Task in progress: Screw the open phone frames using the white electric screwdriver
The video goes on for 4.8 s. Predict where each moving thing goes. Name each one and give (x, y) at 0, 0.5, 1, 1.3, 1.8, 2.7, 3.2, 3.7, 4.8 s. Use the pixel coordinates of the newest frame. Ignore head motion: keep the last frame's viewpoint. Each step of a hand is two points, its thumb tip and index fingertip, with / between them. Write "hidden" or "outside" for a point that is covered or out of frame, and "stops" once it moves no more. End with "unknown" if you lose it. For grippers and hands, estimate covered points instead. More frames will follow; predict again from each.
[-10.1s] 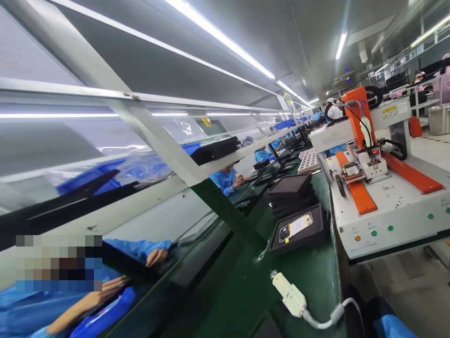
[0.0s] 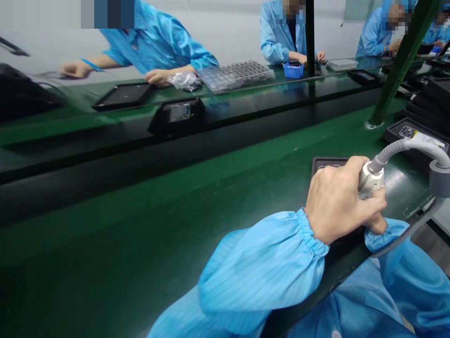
white electric screwdriver: (368, 181) (359, 182) (372, 182) (376, 182) (427, 175) (406, 173) (404, 172) (389, 165) (385, 167)
black foam tray: (323, 167) (323, 167) (323, 167) (323, 167) (323, 167) (323, 167) (323, 167) (323, 167) (355, 199)
open phone frame with yellow tab: (329, 169) (329, 169) (329, 169) (329, 169) (329, 169) (329, 169) (329, 169) (329, 169) (329, 195)
left hand: (377, 191)/(370, 167) (323, 176)/(321, 163) (312, 206)/(314, 191) (310, 207)/(317, 196) (309, 207)/(317, 195) (307, 211)/(316, 199) (304, 213)/(315, 201) (304, 211)/(315, 200) (347, 198)/(331, 175)

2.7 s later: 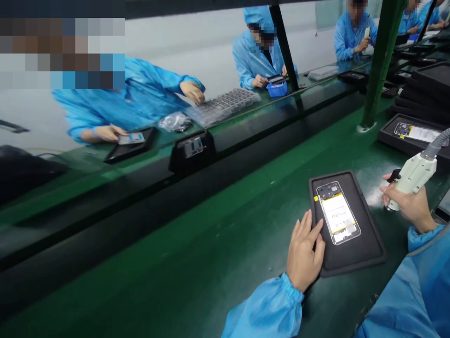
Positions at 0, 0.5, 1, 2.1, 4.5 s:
white electric screwdriver: (413, 176) (410, 175) (393, 168) (388, 172) (388, 172)
left hand: (316, 236)/(323, 219) (313, 238)/(322, 221) (312, 237)/(322, 221) (355, 211)/(334, 189) (318, 185)/(313, 174)
right hand: (379, 185)/(384, 178) (377, 184)/(382, 179) (375, 169)/(377, 163) (370, 229)/(365, 209) (442, 200)/(429, 190)

